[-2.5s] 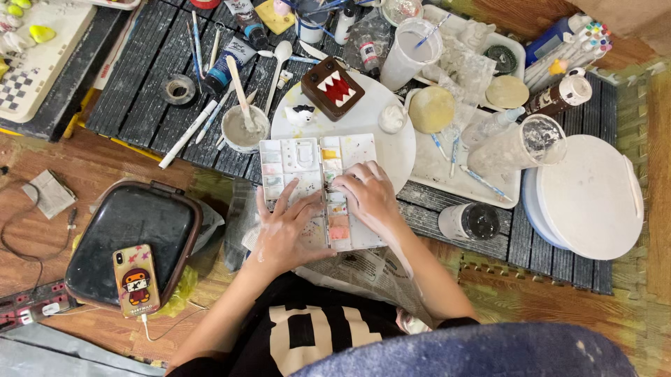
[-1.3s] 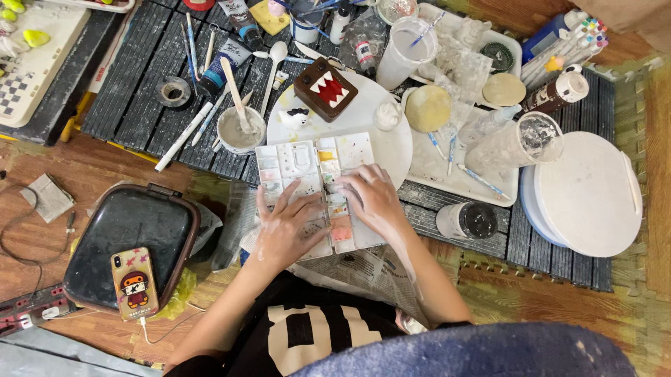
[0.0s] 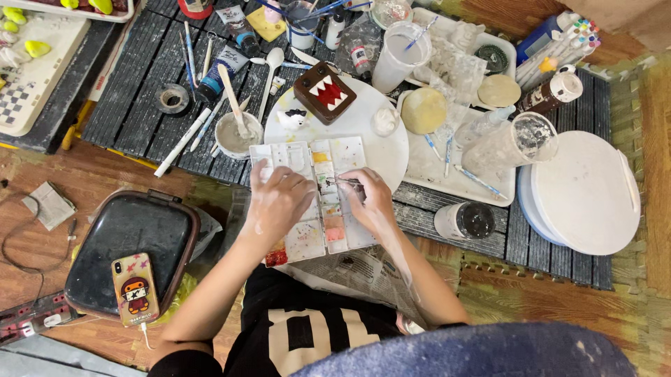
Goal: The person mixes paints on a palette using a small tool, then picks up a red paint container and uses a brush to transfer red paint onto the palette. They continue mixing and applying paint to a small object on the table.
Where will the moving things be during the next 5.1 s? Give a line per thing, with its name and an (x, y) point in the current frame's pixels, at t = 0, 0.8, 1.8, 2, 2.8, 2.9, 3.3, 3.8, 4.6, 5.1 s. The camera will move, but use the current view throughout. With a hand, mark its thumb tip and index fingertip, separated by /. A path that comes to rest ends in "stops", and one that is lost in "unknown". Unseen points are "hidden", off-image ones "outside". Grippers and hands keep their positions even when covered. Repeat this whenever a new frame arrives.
left hand: (311, 193)/(308, 189) (311, 188)/(310, 181) (311, 185)/(313, 182) (315, 176)/(314, 171) (308, 185)/(316, 182) (306, 183)/(313, 178) (306, 181)/(313, 175) (326, 181)/(324, 175) (332, 191)/(329, 187) (305, 174)/(307, 168)
right hand: (343, 184)/(344, 177) (344, 184)/(345, 176) (345, 185)/(347, 175) (344, 185)/(347, 176) (347, 184)/(348, 176) (346, 184)/(347, 176) (342, 186)/(344, 177) (346, 185)/(348, 177) (358, 179)/(359, 174) (341, 192)/(351, 181)

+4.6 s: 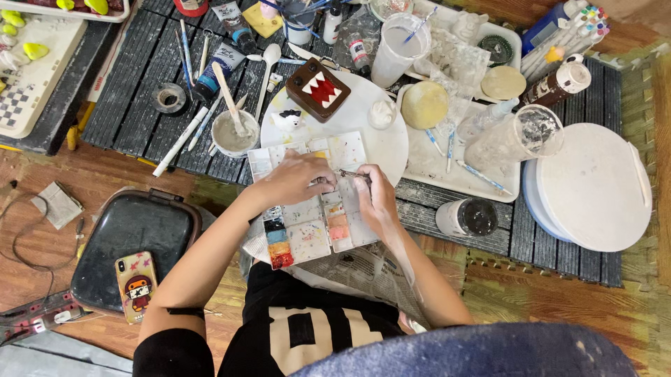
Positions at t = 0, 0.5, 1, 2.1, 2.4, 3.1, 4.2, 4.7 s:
white folding paint palette: (316, 199) (315, 198) (313, 200) (314, 199) (321, 185) stops
metal tweezers: (353, 175) (345, 185) (325, 204) (373, 199) (440, 232) (425, 254) (479, 282) (426, 263)
paint-stained newspaper sheet: (362, 271) (362, 271) (362, 271) (362, 271) (362, 271) (362, 271) (395, 274) (408, 260)
left hand: (332, 191)/(329, 187) (304, 174)/(306, 168) (304, 186)/(305, 167) (304, 194)/(304, 177) (305, 219)/(306, 205) (379, 292)/(387, 282) (370, 262)/(370, 239) (418, 255)/(423, 248)
right hand: (358, 178)/(359, 173) (341, 192)/(351, 180) (331, 189)/(323, 187) (359, 202)/(383, 197) (429, 236)/(452, 233) (417, 257)/(421, 250) (463, 273)/(472, 284) (419, 262)/(425, 265)

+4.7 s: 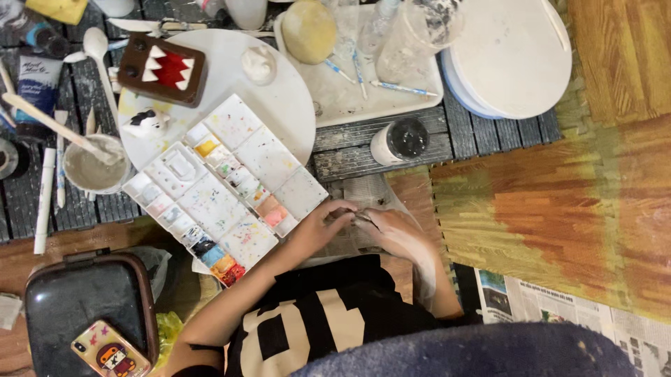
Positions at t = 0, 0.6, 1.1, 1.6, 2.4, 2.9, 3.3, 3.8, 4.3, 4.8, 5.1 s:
white folding paint palette: (226, 190) (226, 190) (226, 190) (190, 190) (199, 192) (202, 194) (202, 193) (210, 193) (218, 195) (212, 196) (213, 198)
metal tweezers: (366, 219) (373, 206) (326, 203) (299, 207) (303, 210) (308, 208) (315, 196) (309, 202) (287, 202) (285, 215) (291, 216)
paint-stained newspaper sheet: (354, 215) (338, 221) (296, 245) (269, 272) stops
left hand: (354, 217)/(357, 208) (299, 211)/(294, 205) (231, 296)/(223, 292) (193, 251)/(184, 246) (190, 228)/(198, 217) (189, 229)/(193, 216) (205, 249)/(211, 235) (221, 252)/(222, 232) (228, 238)/(223, 221) (248, 231)/(243, 228) (255, 235)/(248, 226)
right hand: (359, 223)/(367, 220) (362, 207)/(373, 211) (322, 207)/(324, 200) (297, 214)/(294, 201) (304, 213)/(304, 202) (311, 209)/(311, 199) (323, 199)/(320, 190) (316, 206)/(313, 196) (294, 209)/(295, 197) (294, 216)/(296, 208) (301, 218)/(303, 211)

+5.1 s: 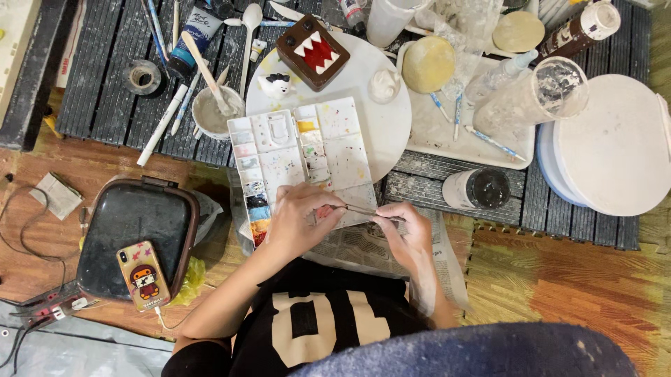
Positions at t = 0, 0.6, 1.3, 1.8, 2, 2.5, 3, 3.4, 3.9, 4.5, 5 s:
metal tweezers: (370, 213) (342, 202) (337, 198) (335, 200) (334, 199) (334, 202) (333, 203) (333, 202) (344, 200) stops
left hand: (342, 215)/(339, 205) (324, 242)/(310, 186) stops
right hand: (378, 218)/(383, 212) (342, 207)/(343, 196) (340, 200)/(333, 196) (346, 206)/(333, 199) (345, 207)/(333, 199) (342, 211)/(334, 202) (338, 210)/(334, 203) (339, 207)/(337, 202) (352, 206)/(347, 201) (346, 203)/(334, 199) (358, 204)/(345, 203)

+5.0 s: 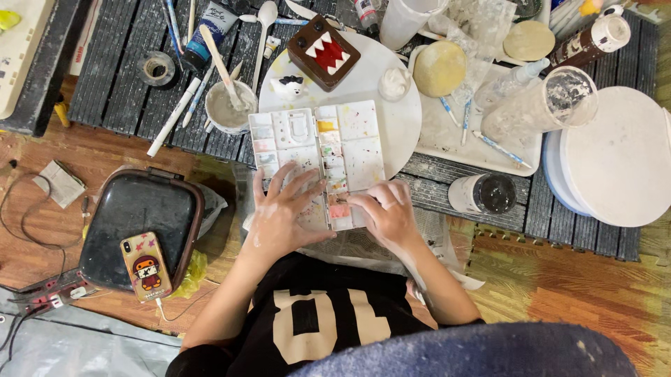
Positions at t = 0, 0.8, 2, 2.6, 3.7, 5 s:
metal tweezers: (347, 200) (353, 196) (345, 188) (352, 193) (402, 175) (401, 177)
left hand: (331, 238)/(322, 186) (333, 208)/(333, 194) (329, 236)/(330, 188) (327, 237)/(324, 186) (352, 196)/(361, 190) (349, 201)/(354, 193)
right hand: (365, 205)/(352, 203) (357, 206)/(355, 198) (351, 202)/(342, 197) (357, 201)/(356, 193) (397, 179)/(394, 172) (397, 177)/(395, 173)

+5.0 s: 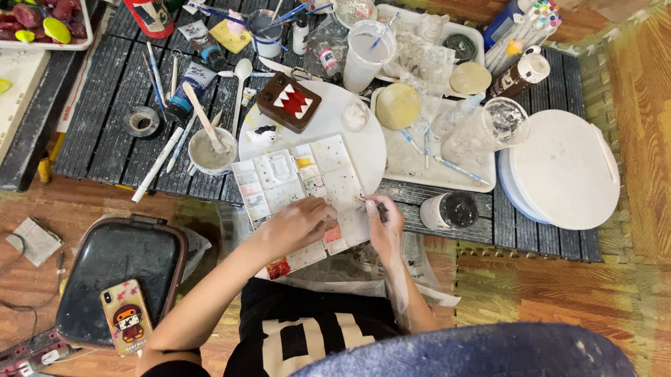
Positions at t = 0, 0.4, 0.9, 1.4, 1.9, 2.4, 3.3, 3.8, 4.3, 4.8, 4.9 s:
white folding paint palette: (304, 205) (303, 200) (303, 198) (297, 198) (292, 195) (292, 196) (293, 198) (292, 201) (292, 199) stops
metal tweezers: (372, 203) (374, 210) (360, 219) (352, 220) (339, 220) (338, 221) (342, 220) (337, 216) (347, 209) (357, 203) (357, 203)
left hand: (325, 227)/(328, 219) (327, 268)/(328, 259) (319, 237)/(320, 226) (309, 229)/(313, 212) (311, 256)/(307, 211) (311, 256)/(306, 215) (313, 257)/(307, 218) (313, 258)/(307, 224) (321, 255)/(307, 219) (321, 224)/(318, 218) (322, 225)/(318, 218)
right hand: (368, 203)/(367, 200) (369, 215)/(372, 208) (361, 225)/(361, 216) (353, 226)/(355, 216) (347, 224)/(340, 215) (336, 227)/(338, 219) (338, 225)/(342, 218) (333, 219)/(339, 214) (344, 213)/(347, 207) (354, 204)/(358, 199) (354, 204)/(357, 200)

